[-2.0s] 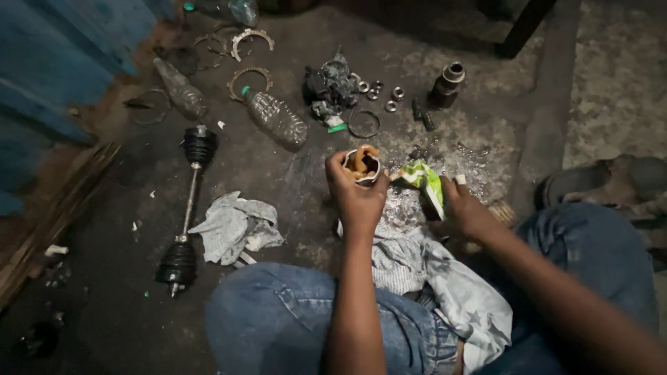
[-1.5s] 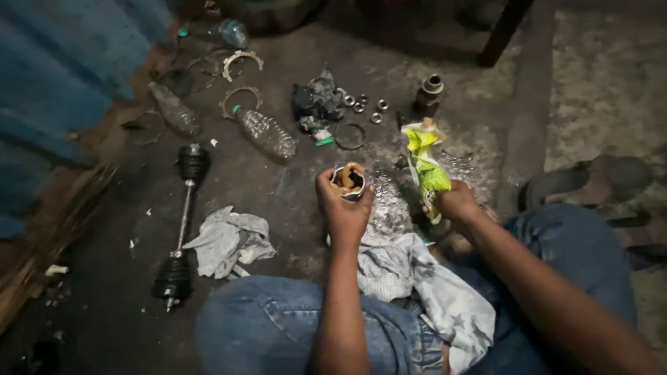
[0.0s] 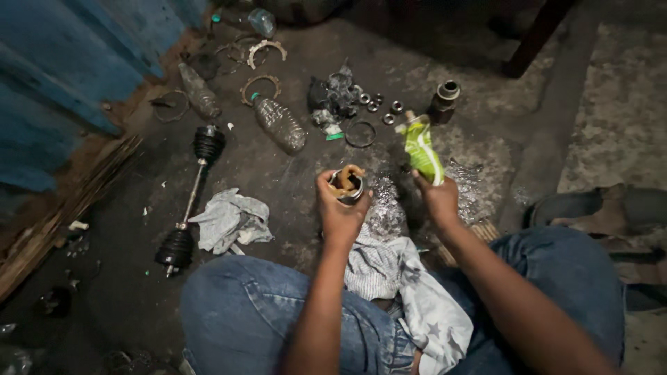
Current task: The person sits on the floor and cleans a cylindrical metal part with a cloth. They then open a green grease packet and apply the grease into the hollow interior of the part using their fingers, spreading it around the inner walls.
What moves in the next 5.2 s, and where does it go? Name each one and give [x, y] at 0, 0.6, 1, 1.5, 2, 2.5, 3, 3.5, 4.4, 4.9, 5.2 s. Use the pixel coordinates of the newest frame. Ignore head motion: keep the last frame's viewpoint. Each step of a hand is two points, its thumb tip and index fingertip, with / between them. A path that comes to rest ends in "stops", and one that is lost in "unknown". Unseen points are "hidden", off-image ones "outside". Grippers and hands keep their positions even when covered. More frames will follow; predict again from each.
hollow cylindrical metal joint housing: [347, 185] [354, 186] [351, 188] [355, 189] [361, 189] [366, 193] [365, 195] [366, 193] [371, 197] stops
left hand: [369, 192]/[338, 174] [374, 196]/[345, 172] [372, 196]/[345, 170] [379, 200]/[352, 169] [379, 203]/[356, 171] [382, 212]/[362, 173] [387, 206]/[360, 175] [382, 205]/[349, 174] [389, 207]/[358, 180] [384, 208]/[364, 182] [382, 207]/[367, 181]
right hand: [415, 173]/[418, 177] [400, 185]/[389, 157] [404, 161]/[350, 168] [352, 209]/[349, 175] [377, 243]/[353, 192] [371, 223]/[363, 191] [362, 244]/[360, 200] [379, 187]/[366, 179] [388, 219]/[382, 209] [376, 220]/[374, 204] [379, 199]/[386, 208]

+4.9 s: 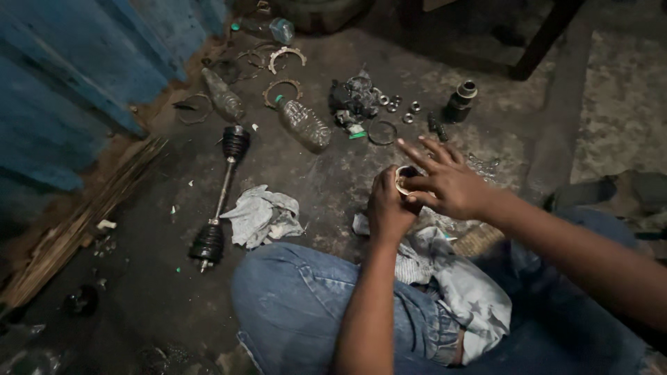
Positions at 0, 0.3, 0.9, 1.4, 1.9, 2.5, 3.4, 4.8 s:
right hand: [411, 201]/[406, 188] [410, 184]/[413, 194] [405, 214]/[410, 175] [479, 178]/[480, 155] [462, 152]/[415, 184] [442, 178]/[410, 150] [459, 129]/[414, 170] [441, 149]/[421, 127]

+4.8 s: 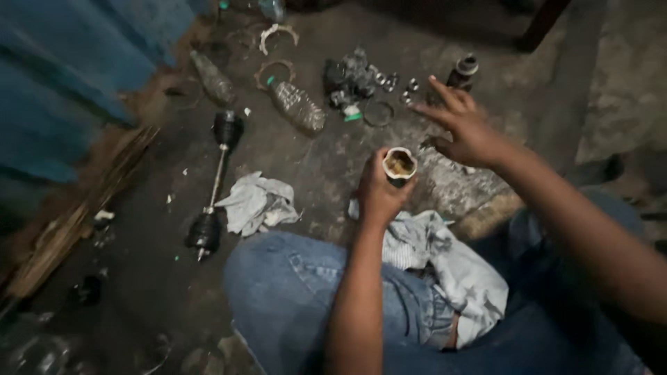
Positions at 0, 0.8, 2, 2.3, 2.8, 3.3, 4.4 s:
hollow cylindrical metal joint housing: [399, 167] [397, 169] [367, 164] [371, 166] [370, 169] [380, 166] [355, 160]
left hand: [414, 181]/[389, 153] [413, 180]/[387, 151] [390, 171]/[359, 153] [390, 180]/[369, 154] [387, 186]/[375, 160] [400, 181]/[373, 159] [383, 165]/[340, 152]
right hand: [435, 138]/[414, 116] [434, 169]/[404, 161] [409, 200]/[382, 163] [421, 175]/[408, 145] [406, 191]/[388, 157] [435, 199]/[424, 166] [407, 183]/[398, 161]

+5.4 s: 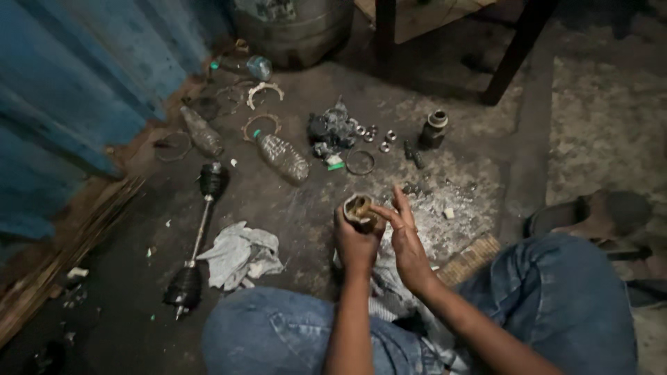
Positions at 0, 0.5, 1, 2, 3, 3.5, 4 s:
hollow cylindrical metal joint housing: [361, 213] [369, 215] [367, 206] [379, 215] [388, 223] [391, 220] [383, 215]
left hand: [382, 220]/[352, 206] [386, 224]/[359, 203] [389, 215]/[356, 199] [393, 223]/[365, 200] [401, 223]/[386, 206] [399, 232]/[385, 204] [393, 215]/[374, 200]
right hand: [399, 227]/[372, 208] [382, 230]/[377, 201] [387, 222]/[379, 197] [396, 239]/[389, 215] [406, 194]/[365, 218] [419, 199]/[375, 215] [413, 248]/[380, 217]

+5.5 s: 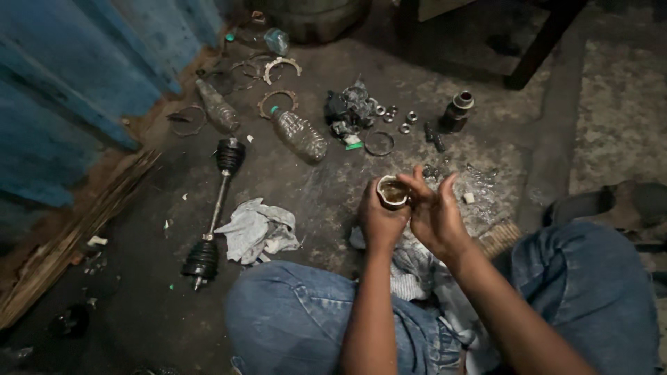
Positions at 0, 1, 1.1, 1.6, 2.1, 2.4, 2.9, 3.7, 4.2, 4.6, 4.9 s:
hollow cylindrical metal joint housing: [393, 194] [388, 190] [387, 189] [388, 191] [387, 192] [385, 190] [379, 189] [387, 191] [394, 194] [376, 190] [374, 187]
green grease packet: hidden hidden hidden hidden hidden hidden hidden hidden hidden [509, 185] [458, 205]
right hand: [453, 176]/[401, 174] [454, 192]/[461, 161] [463, 180]/[462, 158] [452, 188]/[410, 184] [428, 216]/[419, 176] [413, 234]/[406, 187] [447, 186]/[414, 175] [470, 166]/[416, 171] [432, 173]/[412, 161] [412, 199]/[406, 184] [468, 216]/[462, 191]

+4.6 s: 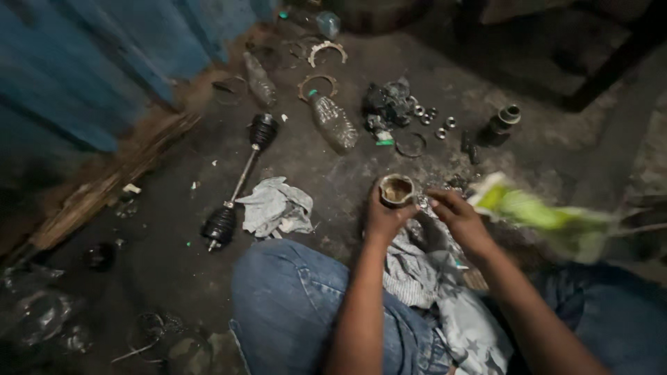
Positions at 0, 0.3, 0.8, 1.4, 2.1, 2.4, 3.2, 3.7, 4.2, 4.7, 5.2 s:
hollow cylindrical metal joint housing: [396, 192] [395, 188] [396, 187] [409, 192] [416, 194] [418, 195] [417, 195] [418, 199] [410, 206] [406, 206] [407, 192]
green grease packet: [537, 214] [477, 223] [497, 221] [517, 176] [503, 186] [501, 186] [511, 160] [492, 155] [456, 149] [436, 145] [452, 146]
left hand: [417, 206]/[401, 181] [416, 203]/[401, 181] [418, 202]/[403, 179] [423, 207]/[410, 179] [429, 213]/[417, 184] [426, 213]/[414, 182] [426, 214]/[413, 180] [426, 212]/[412, 176] [428, 207]/[414, 170] [430, 205]/[409, 178] [433, 198]/[393, 159]
right hand: [431, 208]/[428, 191] [485, 236]/[485, 209] [476, 227]/[496, 210] [505, 205]/[508, 172] [487, 198]/[491, 168] [487, 196]/[478, 169] [477, 159]/[475, 146] [472, 167]/[449, 147] [465, 195]/[406, 184] [449, 162]/[456, 129] [429, 173]/[428, 153]

